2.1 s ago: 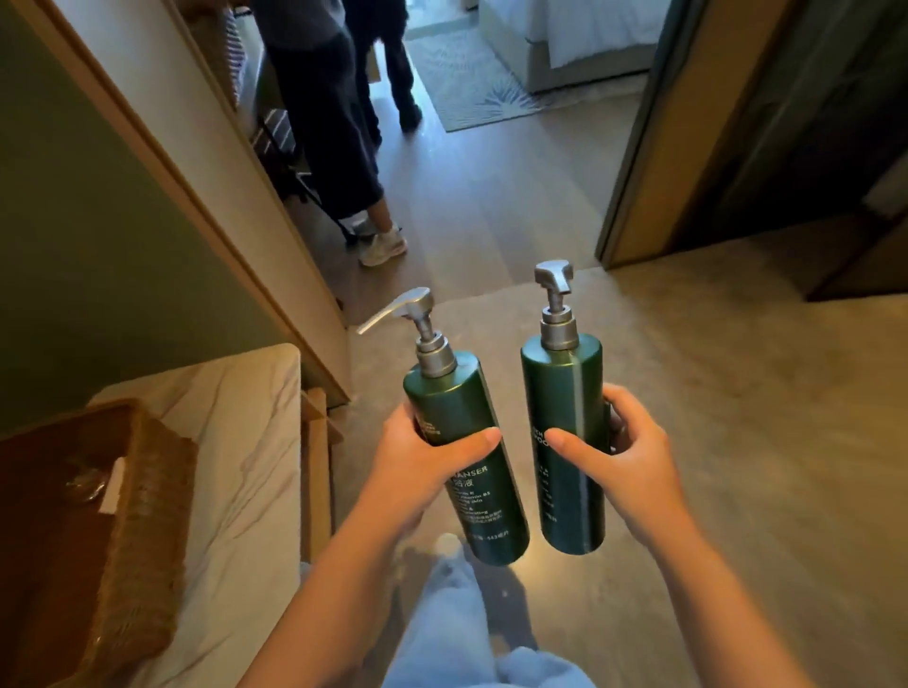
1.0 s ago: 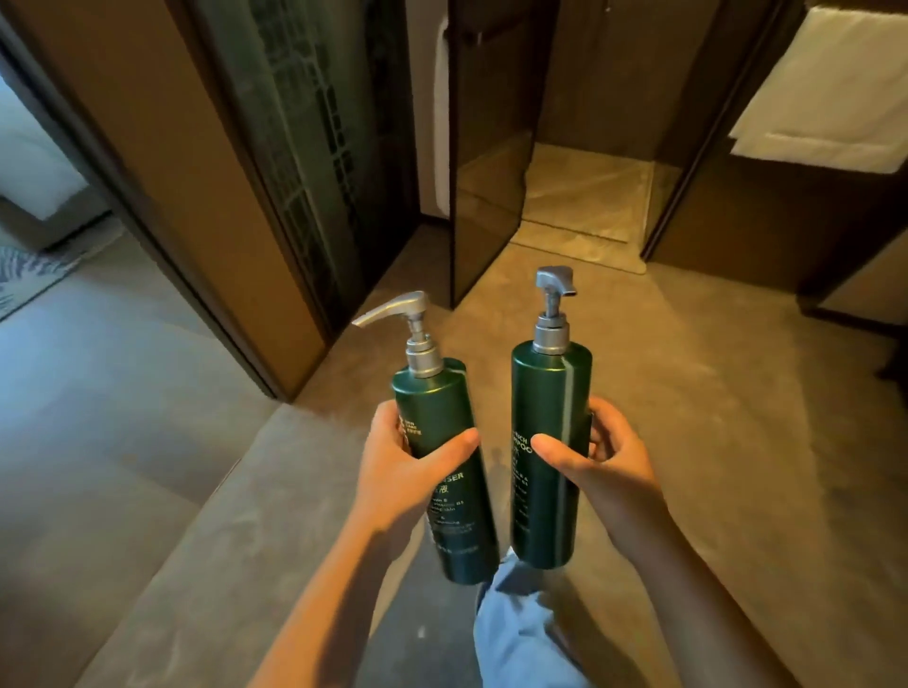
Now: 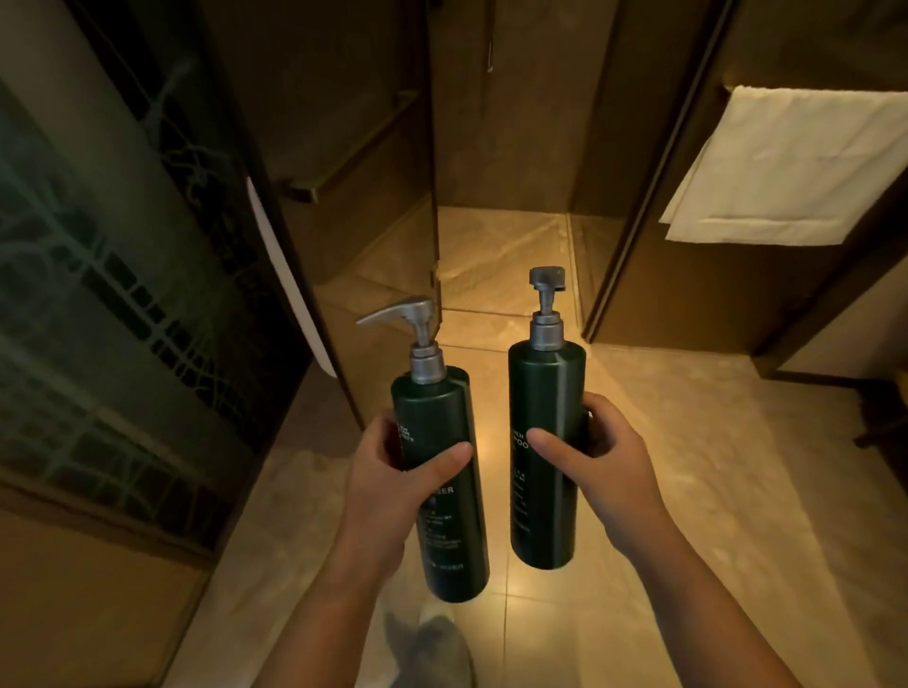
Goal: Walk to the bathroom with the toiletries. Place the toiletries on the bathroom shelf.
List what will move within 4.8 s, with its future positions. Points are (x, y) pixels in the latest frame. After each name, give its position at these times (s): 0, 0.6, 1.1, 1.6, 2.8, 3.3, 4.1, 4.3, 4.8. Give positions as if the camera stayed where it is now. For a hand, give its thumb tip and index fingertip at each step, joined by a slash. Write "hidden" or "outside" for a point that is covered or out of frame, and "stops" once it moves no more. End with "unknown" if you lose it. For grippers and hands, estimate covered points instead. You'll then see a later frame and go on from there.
green body cleanser pump bottle: (441, 479) (490, 250) (555, 159) (540, 110) (478, 29) outside outside outside outside
green shampoo pump bottle: (545, 450) (553, 246) (610, 153) (582, 117) (497, 16) outside outside outside outside
left hand: (467, 463)/(434, 409) (513, 222)/(491, 210) (579, 133)/(560, 121) (553, 86)/(540, 83) (486, 6)/(470, 10) outside outside outside outside
right hand: (530, 440)/(551, 393) (545, 217)/(559, 207) (606, 127)/(616, 121) (577, 89)/(585, 93) (494, 8)/(491, 4) outside outside outside outside

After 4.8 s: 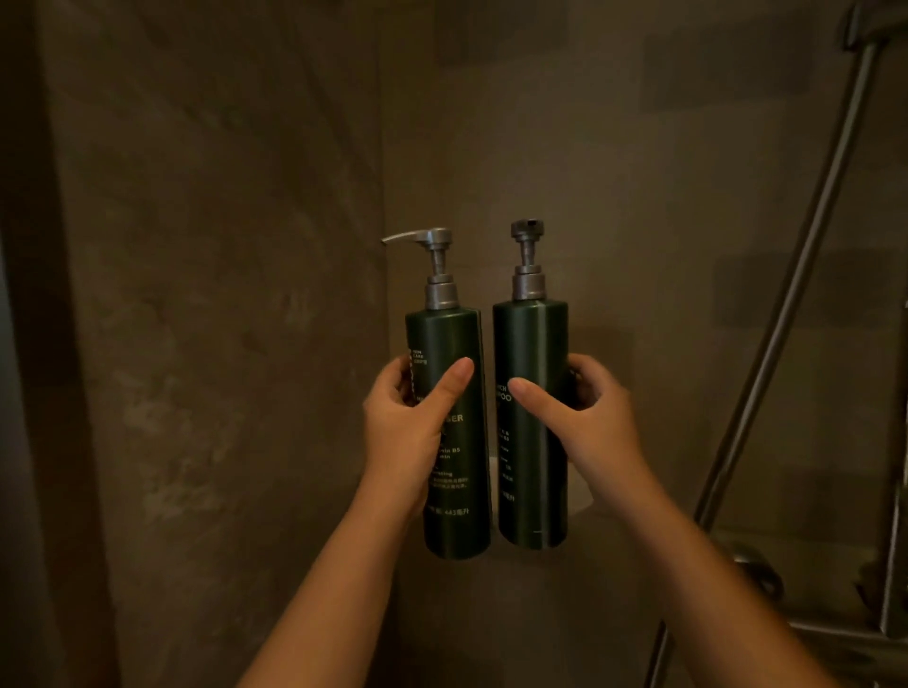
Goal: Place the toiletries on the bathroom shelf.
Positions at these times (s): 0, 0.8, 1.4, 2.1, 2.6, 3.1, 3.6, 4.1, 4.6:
green body cleanser pump bottle: (450, 426) (448, 385) (447, 382) stops
green shampoo pump bottle: (531, 417) (515, 381) stops
left hand: (470, 368)/(451, 348) (463, 340)/(443, 326) (500, 382)/(473, 339) (521, 405)/(493, 350) (514, 412)/(487, 357) (438, 402)/(410, 366) (442, 405)/(429, 370) (446, 405)/(422, 369) (448, 414)/(423, 372)
right hand: (518, 389)/(535, 356) (495, 361)/(527, 335) (526, 382)/(564, 346) (527, 408)/(541, 366) (526, 412)/(542, 369) (466, 406)/(479, 364) (452, 412)/(466, 367) (448, 419)/(460, 374) (444, 425)/(455, 382)

